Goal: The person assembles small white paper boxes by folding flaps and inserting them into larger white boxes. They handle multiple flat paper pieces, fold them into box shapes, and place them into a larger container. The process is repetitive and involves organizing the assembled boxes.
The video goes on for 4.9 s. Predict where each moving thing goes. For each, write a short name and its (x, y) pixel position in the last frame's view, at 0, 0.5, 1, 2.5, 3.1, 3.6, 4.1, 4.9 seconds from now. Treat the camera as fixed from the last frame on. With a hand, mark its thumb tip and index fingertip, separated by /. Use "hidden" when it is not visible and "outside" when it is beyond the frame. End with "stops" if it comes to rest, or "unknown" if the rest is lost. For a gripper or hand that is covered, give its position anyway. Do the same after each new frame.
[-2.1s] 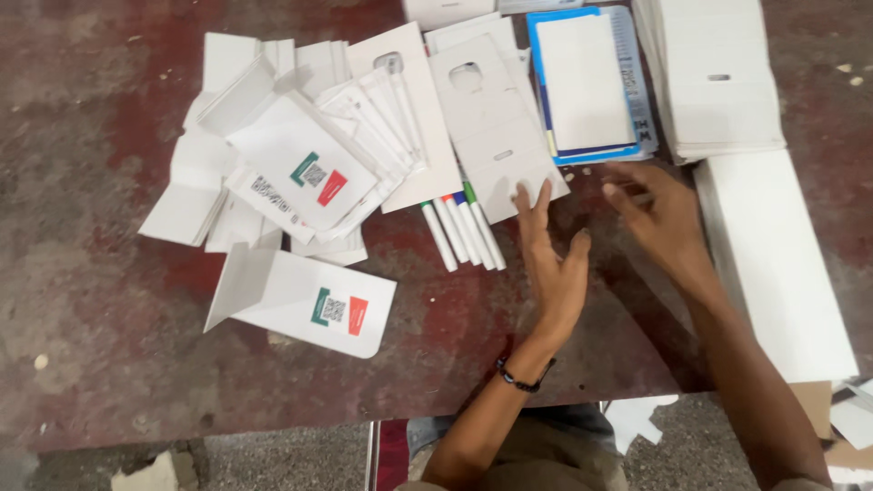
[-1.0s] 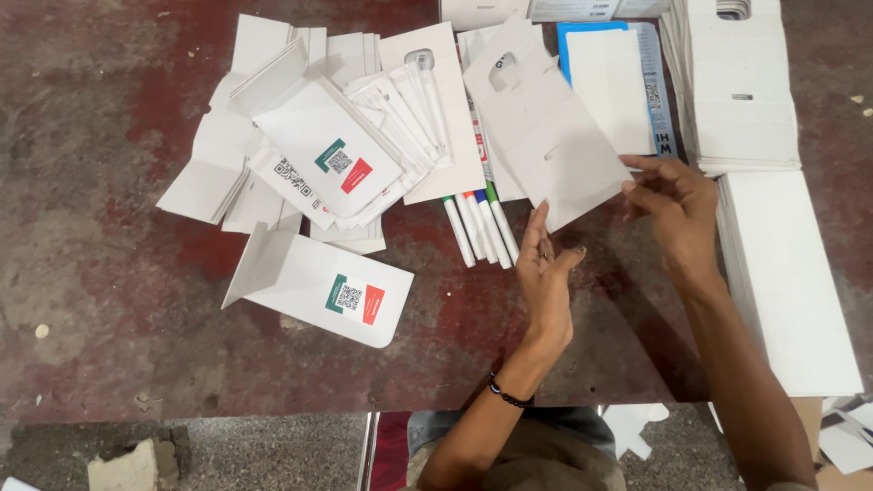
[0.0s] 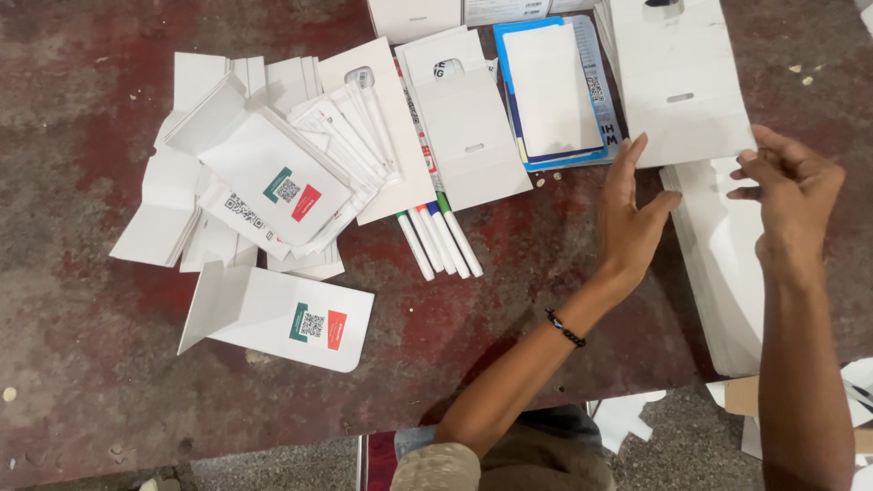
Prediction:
white die-cut card with camera hole and slot: (468, 120) (468, 120) (468, 120) (528, 104) (671, 75) (676, 78) (677, 73) (658, 75)
left hand: (679, 196)/(644, 134) (694, 167)/(646, 118) (576, 205)/(535, 152) (547, 233)/(519, 182) (661, 203)/(636, 150) (679, 185)/(650, 137) (693, 180)/(661, 128) (501, 226)/(460, 185)
right hand: (746, 160)/(752, 135) (722, 154)/(737, 126) (666, 161)/(675, 131) (606, 162)/(607, 144) (730, 155)/(731, 137) (722, 154)/(738, 130) (715, 149)/(735, 126) (532, 179)/(537, 156)

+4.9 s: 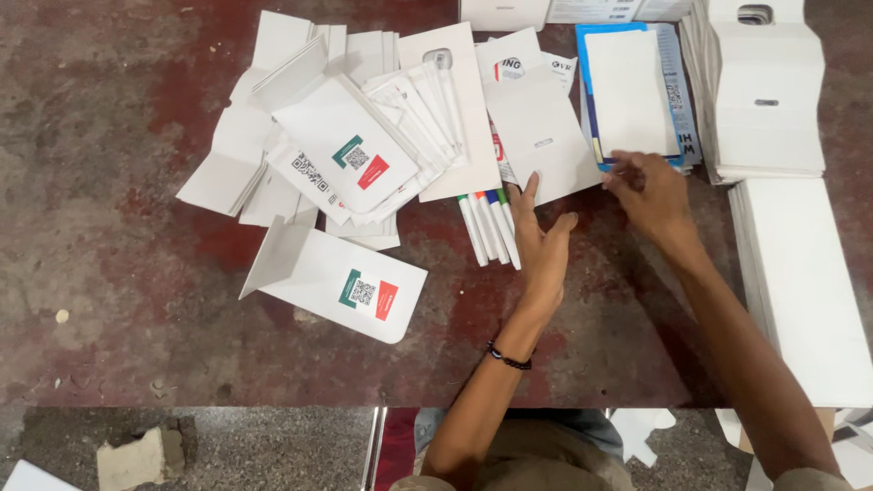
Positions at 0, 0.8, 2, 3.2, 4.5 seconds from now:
white die-cut card with camera hole and slot: (537, 119) (540, 114) (770, 78) stops
left hand: (574, 215)/(535, 170) (562, 226)/(532, 183) (754, 208)/(723, 139) (732, 192)/(698, 136) (449, 226)/(416, 196)
right hand: (606, 174)/(613, 152) (609, 174)/(613, 151) (825, 168)/(838, 145) (803, 169)/(843, 141) (496, 185)/(500, 163)

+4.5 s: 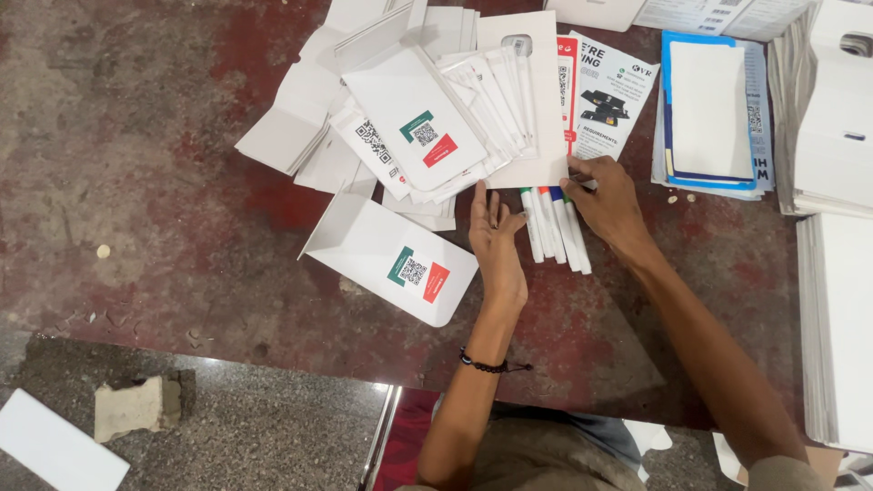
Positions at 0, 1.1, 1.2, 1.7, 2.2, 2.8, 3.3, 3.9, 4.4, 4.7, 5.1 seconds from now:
cream die-cut card with camera hole and slot: (532, 101) (637, 98) (655, 102) (832, 108) outside outside outside (867, 115) (866, 114) outside outside
left hand: (519, 218)/(483, 182) (601, 237)/(574, 192) (616, 239)/(590, 192) (748, 240)/(720, 181) outside/(837, 173) outside/(812, 146) (863, 124)/(807, 93) (842, 77)/(795, 57) (847, 91)/(791, 65) (869, 92)/(797, 62) outside/(798, 68)
right hand: (565, 183)/(572, 161) (675, 166)/(692, 127) (694, 168)/(714, 127) (868, 192)/outside outside outside outside outside outside outside outside

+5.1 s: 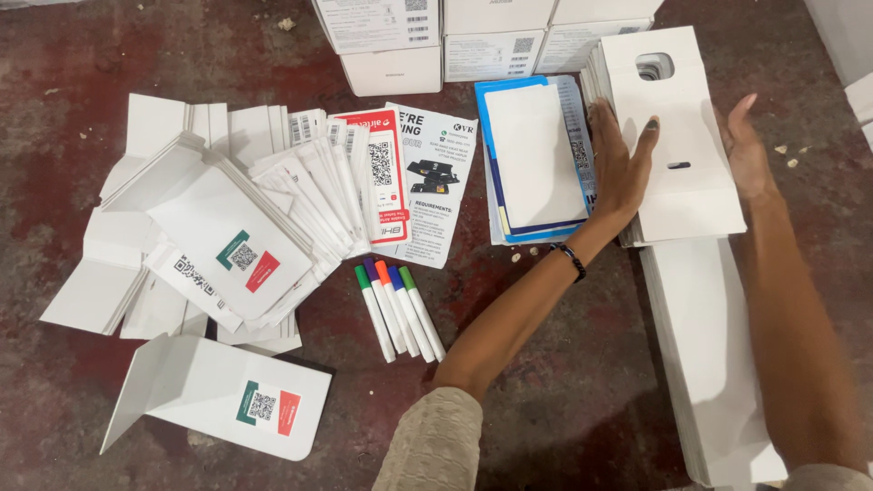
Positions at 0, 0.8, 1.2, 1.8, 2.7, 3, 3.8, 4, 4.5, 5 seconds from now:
cream die-cut card with camera hole and slot: (672, 136) (676, 138) (677, 139) (674, 133) (673, 137) (673, 136) (655, 183) stops
left hand: (657, 125)/(601, 103) (661, 111)/(598, 87) (662, 109)/(598, 87) (642, 152)/(602, 130) (652, 158)/(602, 132) (652, 153)/(603, 129) (342, 213)/(319, 173) (230, 311)/(211, 272) (233, 371)/(186, 341) (261, 326)/(218, 294)
right hand: (752, 94)/(694, 100) (782, 72)/(699, 65) (776, 68)/(693, 65) (786, 127)/(709, 121) (772, 133)/(695, 130) (765, 129)/(700, 128) (396, 199)/(390, 198) (263, 291)/(245, 266) (255, 301)/(236, 267) (275, 286)/(268, 251)

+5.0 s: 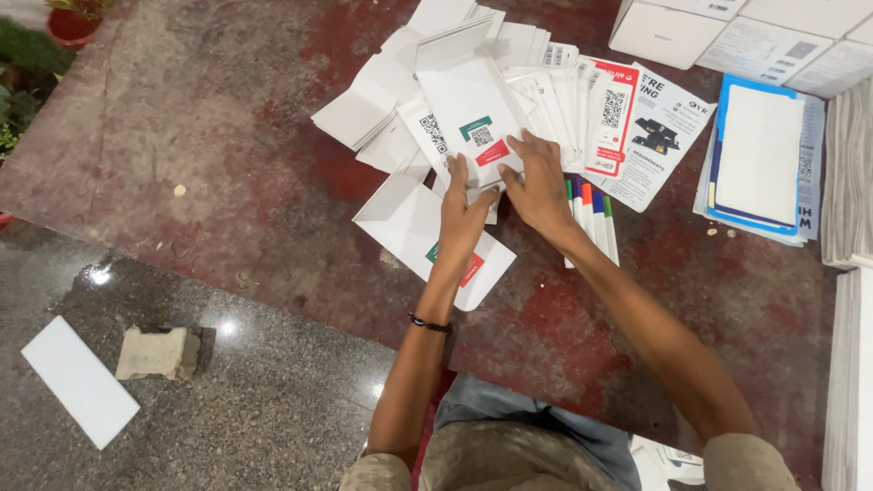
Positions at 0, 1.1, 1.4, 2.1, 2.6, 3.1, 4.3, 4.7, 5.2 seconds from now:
folded white card with green and red QR label: (469, 109) (795, 296) (811, 347) (791, 334) (775, 327) (768, 345) stops
folded white card with green and red QR label: (423, 235) (423, 235) (423, 235) (423, 235) (423, 235) (423, 235) (463, 246) (576, 246) (781, 355)
left hand: (493, 192)/(459, 157) (737, 407)/(731, 332) (763, 446)/(761, 368) (775, 436)/(754, 360) (771, 426)/(746, 351) (612, 329)/(578, 267) (456, 335)/(436, 293) (537, 337)/(530, 285) (706, 410)/(712, 357)
right hand: (504, 169)/(511, 140) (827, 385)/(844, 362) (834, 438)/(851, 415) (806, 403)/(822, 382) (779, 389)/(800, 367) (637, 311)/(652, 275) (532, 287)/(528, 261) (640, 319)/(650, 291) (817, 463)/(825, 443)

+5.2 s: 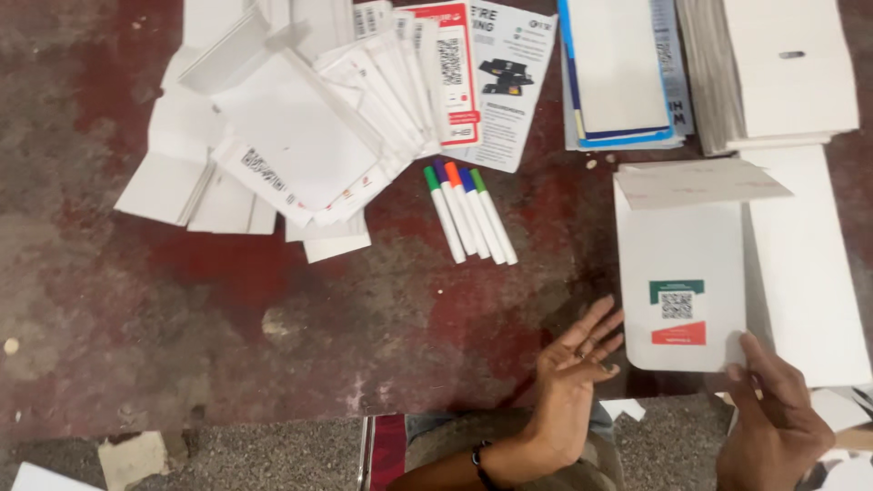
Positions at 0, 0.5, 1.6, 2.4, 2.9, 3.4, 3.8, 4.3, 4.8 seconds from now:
plain white folded card with rounded corners: (289, 120) (289, 120) (289, 120) (304, 131) (340, 173) (391, 180) (486, 203) (644, 291) (696, 366)
left hand: (613, 372)/(610, 306) (644, 370)/(638, 309) (373, 242)/(323, 202) (356, 256)/(318, 218) (353, 325)/(333, 274) (395, 358)/(378, 287) (467, 396)/(456, 314) (591, 463)/(606, 385) (643, 481)/(689, 473)
right hand: (734, 374)/(736, 354) (732, 365)/(732, 345) (414, 225)/(395, 184) (403, 213)/(379, 158) (420, 237)/(412, 200) (480, 241)/(478, 216) (571, 280)/(573, 255) (732, 377)/(729, 360) (773, 453)/(762, 431)

